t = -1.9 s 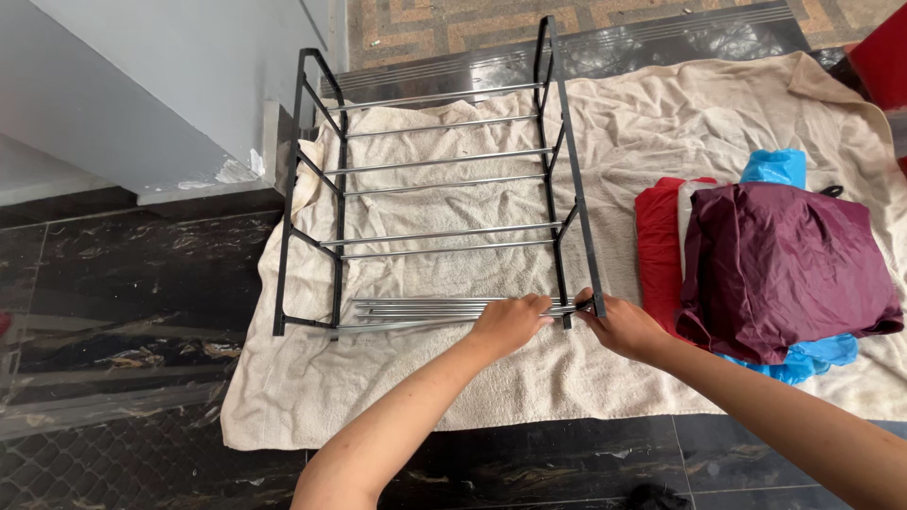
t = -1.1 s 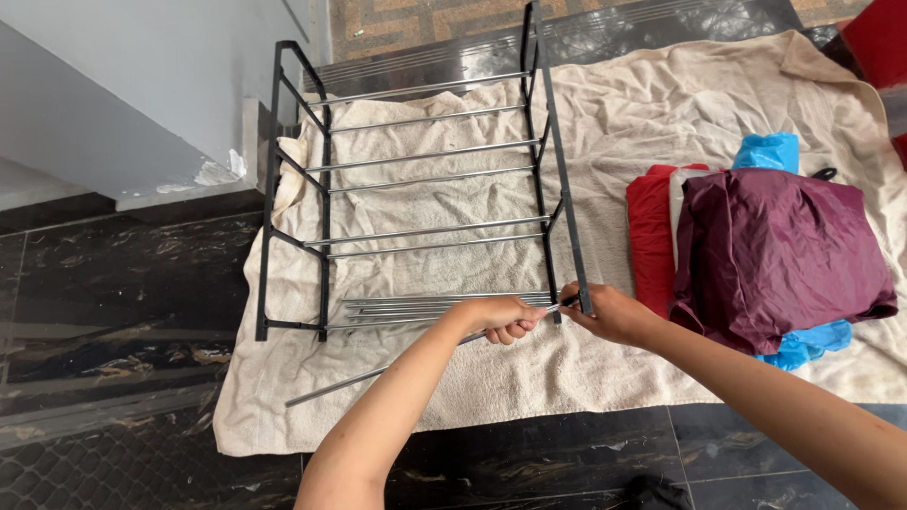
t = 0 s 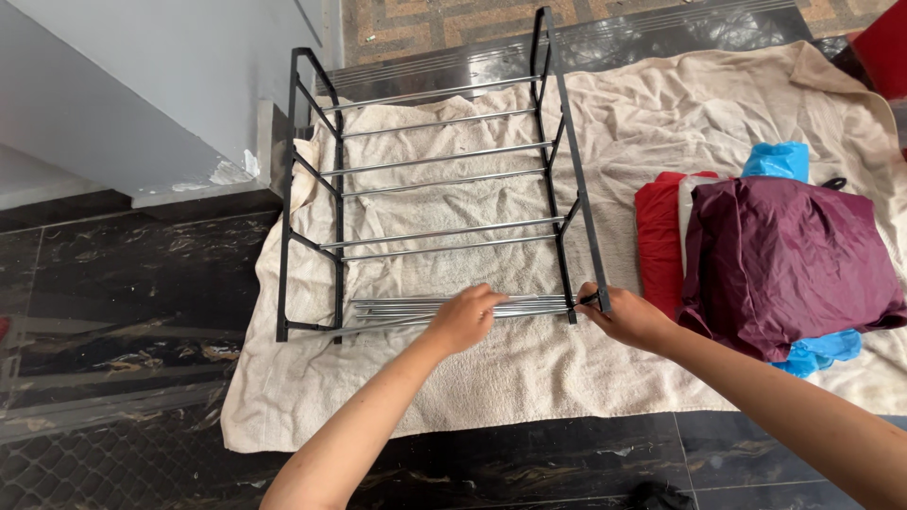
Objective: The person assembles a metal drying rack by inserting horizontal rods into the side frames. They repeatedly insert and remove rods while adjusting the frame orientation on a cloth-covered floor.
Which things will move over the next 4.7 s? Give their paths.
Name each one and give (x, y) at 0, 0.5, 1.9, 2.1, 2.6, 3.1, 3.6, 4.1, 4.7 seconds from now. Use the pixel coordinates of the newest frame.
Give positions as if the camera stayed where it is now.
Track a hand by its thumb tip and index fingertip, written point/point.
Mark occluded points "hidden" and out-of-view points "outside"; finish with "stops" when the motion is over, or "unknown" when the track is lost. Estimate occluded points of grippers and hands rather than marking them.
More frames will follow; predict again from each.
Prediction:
black metal rack with chrome rods: (439, 193) (446, 165) (434, 174) (437, 171) (436, 176) (434, 180) (430, 178) (431, 177) (425, 187)
chrome rod: (429, 320) (458, 326) (460, 335) stops
left hand: (490, 308)/(512, 300) (523, 340)/(560, 313) (565, 305)/(558, 298) (568, 300)/(567, 296) (566, 303)/(558, 299) (560, 307)/(555, 306) (555, 301)/(558, 303) (569, 303)/(559, 316) (560, 299)/(558, 309)
right hand: (578, 306)/(586, 300) (598, 261)/(606, 264) (587, 284)/(595, 281) (587, 302)/(602, 293) (577, 315)/(598, 307) (575, 309)/(588, 311) (576, 308)/(592, 317) (576, 310)/(596, 322) (576, 315)/(588, 310)

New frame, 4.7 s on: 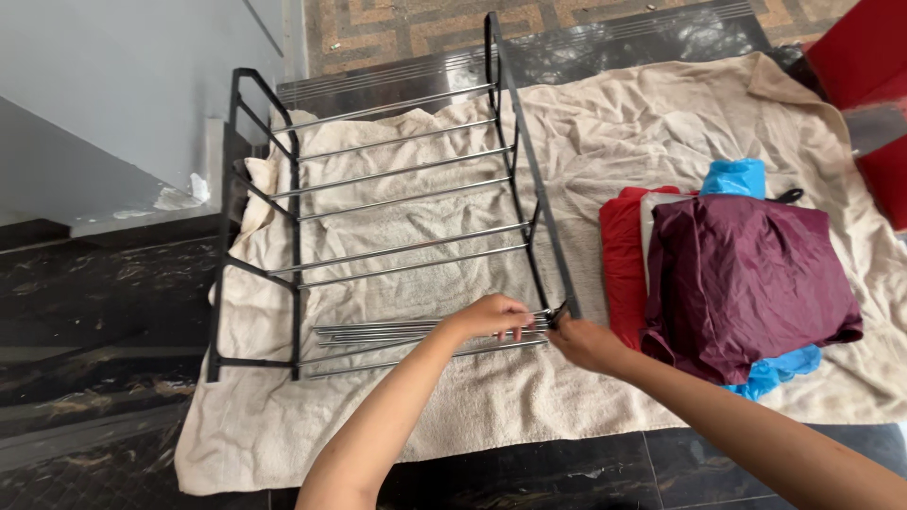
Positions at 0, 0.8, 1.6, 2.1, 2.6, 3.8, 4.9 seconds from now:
black metal rack with chrome rods: (397, 204) (418, 209) (432, 203) (428, 202) (415, 194) (413, 207) (421, 201)
chrome rod: (422, 339) (439, 342) (450, 335) (447, 329) (430, 331) (447, 342) (448, 355)
left hand: (531, 319)/(531, 328) (346, 377)/(351, 376) (323, 369)/(318, 351) (318, 359)/(313, 350) (295, 347)/(287, 340) (352, 384)/(352, 380) (355, 381)/(363, 367)
right hand: (550, 332)/(562, 327) (490, 356)/(483, 345) (350, 366)/(343, 350) (332, 357)/(331, 348) (306, 348)/(320, 343) (492, 331)/(474, 318) (553, 318)/(543, 295)

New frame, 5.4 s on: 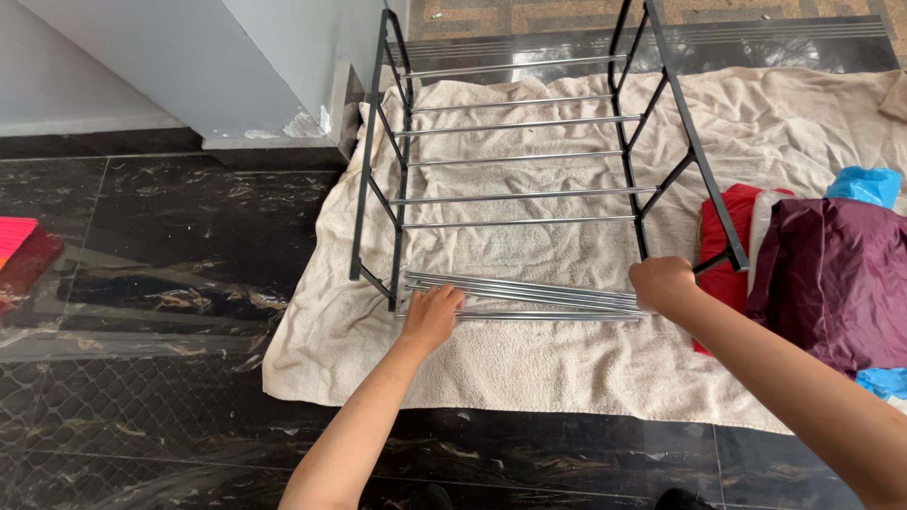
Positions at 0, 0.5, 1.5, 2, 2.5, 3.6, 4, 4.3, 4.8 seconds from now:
black metal rack with chrome rods: (524, 156) (523, 179) (528, 186) (530, 193) (543, 200) (539, 214) (551, 221) stops
chrome rod: (522, 195) (522, 195) (527, 234) (533, 231) (540, 239) (538, 266) (548, 280) stops
left hand: (450, 315)/(456, 311) (416, 275)/(418, 263) (433, 236)/(428, 232) (428, 233)/(417, 236) (438, 240)/(451, 209) (394, 252)/(390, 211) (411, 243)/(399, 217) (413, 228)/(398, 216) (410, 224)/(396, 215)
right hand: (659, 301)/(654, 293) (637, 324)/(636, 317) (481, 243)/(492, 236) (475, 237)/(492, 235) (484, 243)/(502, 240) (464, 264)/(464, 259) (422, 272)/(424, 270) stops

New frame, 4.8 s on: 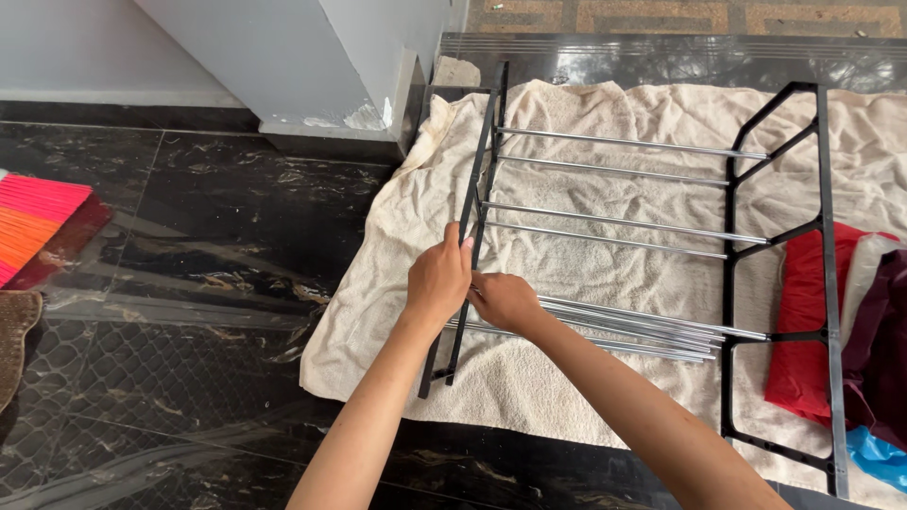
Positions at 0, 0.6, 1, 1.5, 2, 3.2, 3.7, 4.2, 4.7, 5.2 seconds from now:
black metal rack with chrome rods: (618, 244) (618, 244) (617, 241) (614, 240) (617, 253) (595, 237) stops
chrome rod: (618, 312) (618, 309) (616, 310) (612, 332) (619, 327) (585, 314) (565, 340) (568, 338) (575, 310) (569, 308)
left hand: (471, 240)/(455, 228) (467, 239)/(453, 228) (463, 237)/(454, 231) (459, 238)/(445, 231) (489, 262)/(486, 222) (743, 326)/(720, 323) (731, 318)/(717, 341) (727, 319)/(714, 346) (704, 323)/(705, 319) (717, 315)/(695, 334)
right hand: (468, 290)/(474, 286) (464, 290)/(466, 282) (460, 297)/(474, 288) (538, 334)/(529, 326) (783, 301)/(759, 268) (776, 311)/(758, 306) stops

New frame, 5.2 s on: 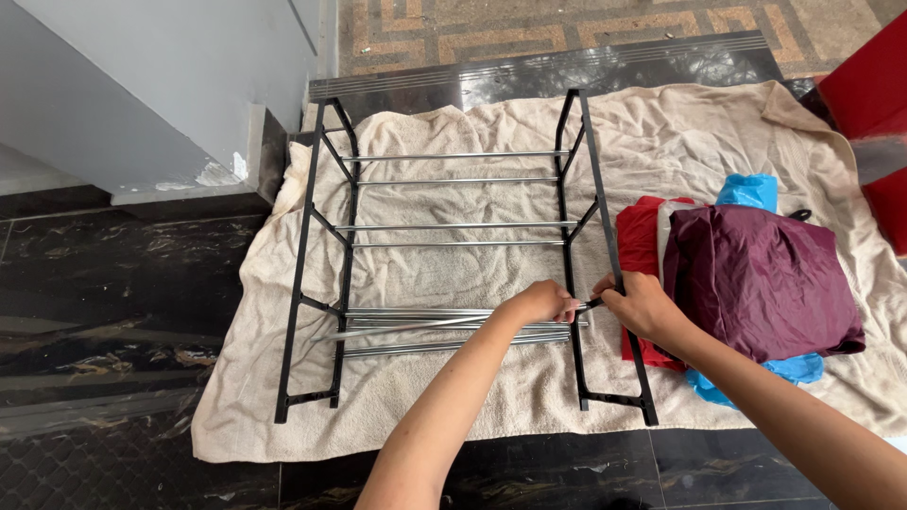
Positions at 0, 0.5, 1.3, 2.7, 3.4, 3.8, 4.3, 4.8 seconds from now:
chrome rod: (456, 320) (460, 316) (454, 334) (463, 341) (469, 344) hidden hidden hidden
chrome rod: hidden hidden hidden (453, 307) (471, 311) (449, 321) (447, 317) (442, 323)
left hand: (581, 302)/(569, 322) (570, 313)/(562, 302) (566, 303)/(561, 324) (519, 344)/(546, 314) (400, 345)/(408, 332) (523, 334)/(529, 313) (557, 327)/(562, 319) (570, 331)/(558, 325)
right hand: (609, 293)/(600, 295) (610, 291)/(601, 294) (609, 286)/(600, 288) (620, 250)/(609, 261) (621, 282)/(615, 284) (610, 286)/(599, 294) (611, 275)/(598, 284) (609, 259)/(593, 276)

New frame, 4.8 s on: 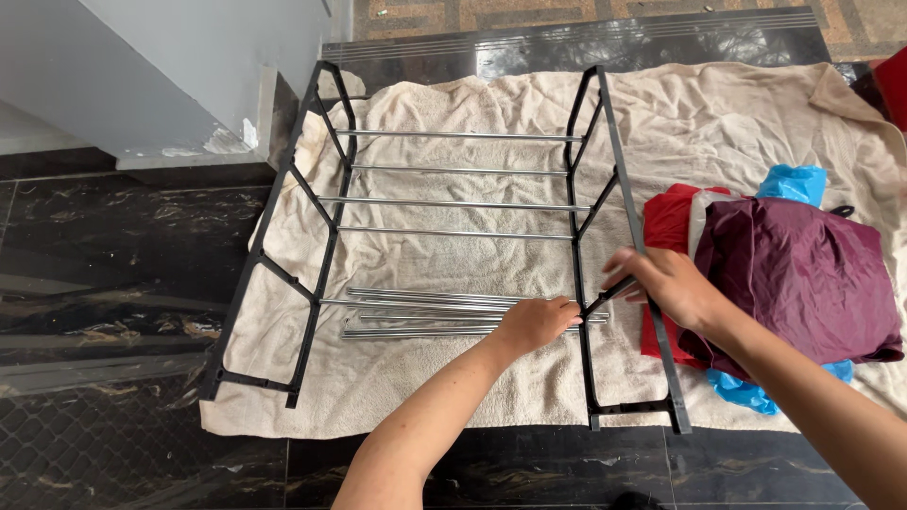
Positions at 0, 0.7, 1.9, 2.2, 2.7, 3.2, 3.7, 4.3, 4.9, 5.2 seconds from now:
black metal rack with chrome rods: (453, 234) (452, 235) (446, 230) (443, 231) (464, 230) (455, 232) (453, 236) (452, 243) (474, 237) (487, 226)
chrome rod: (451, 310) (452, 311) (445, 302) (443, 304) (461, 299) (456, 304) (459, 310) (453, 311) (480, 299) (490, 285)
left hand: (581, 325)/(569, 317) (579, 319)/(573, 315) (581, 309)/(570, 318) (576, 309)/(565, 318) (563, 306)/(549, 297) (556, 308)/(542, 306) (557, 305)/(546, 314) (522, 317)/(529, 303) (442, 311)/(439, 303) (445, 298)/(441, 293)
right hand: (628, 253)/(610, 269) (590, 316)/(590, 306) (586, 310)/(591, 292) (583, 311)/(586, 297) (598, 300)/(601, 286) (590, 306)/(595, 289) (597, 304)/(600, 282) (576, 318)/(563, 304) (639, 325)/(608, 291) (599, 267)/(598, 261)

